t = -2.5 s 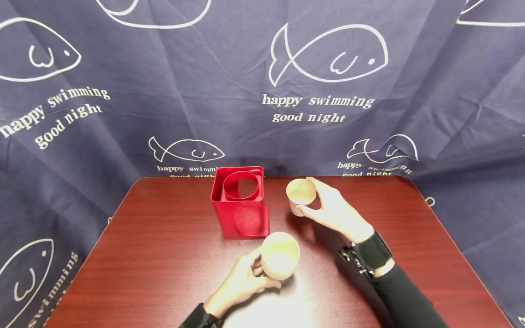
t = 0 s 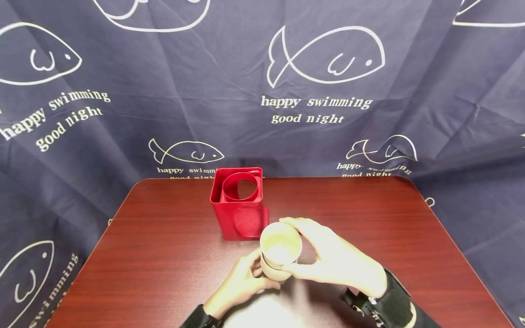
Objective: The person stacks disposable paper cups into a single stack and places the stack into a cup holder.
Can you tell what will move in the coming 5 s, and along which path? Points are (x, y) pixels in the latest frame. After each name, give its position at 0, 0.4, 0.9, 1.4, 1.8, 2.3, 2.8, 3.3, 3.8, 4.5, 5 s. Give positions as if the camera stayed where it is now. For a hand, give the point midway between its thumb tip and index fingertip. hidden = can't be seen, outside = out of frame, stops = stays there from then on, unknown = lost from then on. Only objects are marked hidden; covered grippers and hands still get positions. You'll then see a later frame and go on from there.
paper cup: (281, 246) (279, 251) (280, 249) (299, 237) (316, 217) (321, 205) stops
stack of paper cups: (275, 271) (277, 265) (279, 260) (296, 249) (313, 228) (317, 217) stops
left hand: (277, 270) (276, 269) (279, 268) (296, 260) (310, 239) (313, 226) (292, 261) (257, 240) (213, 174) (215, 183) (215, 183)
right hand: (280, 250) (278, 255) (279, 252) (298, 237) (316, 216) (322, 204) stops

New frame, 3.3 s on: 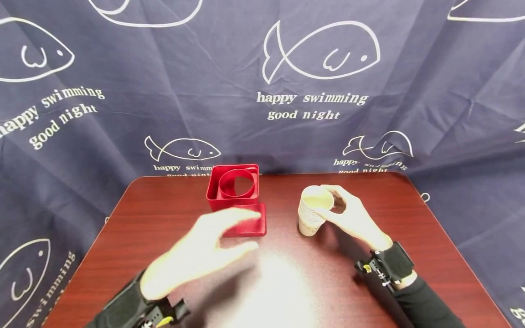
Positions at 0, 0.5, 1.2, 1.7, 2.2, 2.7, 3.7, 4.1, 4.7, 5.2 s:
paper cup: (317, 200) (317, 199) (316, 197) (316, 197) (315, 179) (303, 151) (237, 135) (233, 153) (236, 167) (237, 185)
stack of paper cups: (313, 214) (312, 214) (312, 212) (312, 212) (310, 195) (299, 172) (236, 161) (234, 173) (236, 184) (241, 195)
left hand: (253, 237) (209, 171) (212, 181) (212, 180) (211, 181) (211, 181) (210, 181) stops
right hand: (318, 201) (317, 201) (315, 198) (316, 198) (314, 180) (301, 149) (233, 135) (228, 153) (231, 169) (232, 175)

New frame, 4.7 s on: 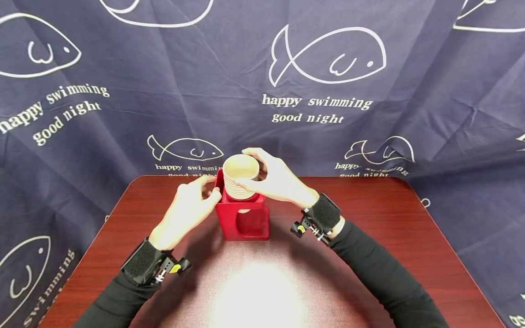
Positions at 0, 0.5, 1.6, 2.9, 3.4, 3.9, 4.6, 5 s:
paper cup: (241, 169) (241, 186) (243, 189) (243, 189) (245, 187) (245, 184) (246, 181) (246, 178)
stack of paper cups: (240, 185) (245, 197) (246, 201) (246, 201) (247, 199) (248, 197) (248, 194) (249, 191)
red cup holder: (244, 205) (244, 205) (244, 205) (244, 205) (245, 202) (246, 200) (247, 197) (246, 195)
left hand: (214, 185) (214, 186) (216, 197) (216, 207) (217, 205) (219, 203) (220, 199) (220, 196)
right hand: (237, 170) (237, 176) (269, 206) (262, 236) (263, 233) (264, 231) (264, 226) (264, 225)

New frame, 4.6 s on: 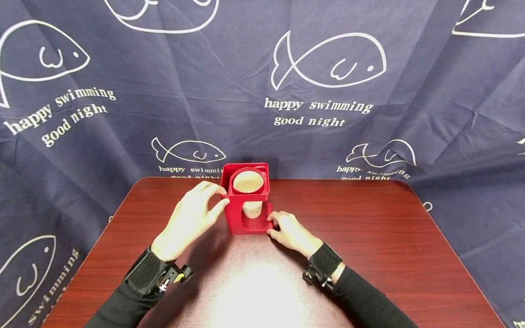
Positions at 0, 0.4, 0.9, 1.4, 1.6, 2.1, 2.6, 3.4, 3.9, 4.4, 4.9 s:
paper cup: (248, 182) (248, 180) (249, 176) (250, 174) (250, 173) (251, 170) (250, 167) (251, 165) (250, 163) stops
stack of paper cups: (250, 195) (250, 193) (250, 189) (251, 187) (251, 186) (252, 183) (253, 181) (253, 179) (253, 177) stops
red cup holder: (249, 199) (248, 196) (248, 193) (250, 191) (250, 189) (250, 187) (250, 185) (250, 182) (250, 181) stops
left hand: (222, 200) (223, 197) (223, 193) (225, 190) (226, 189) (227, 185) (227, 181) (227, 179) (227, 177) (227, 175) (227, 173)
right hand: (265, 228) (266, 226) (265, 223) (266, 220) (266, 218) (267, 216) (266, 214) (266, 212) (266, 210) stops

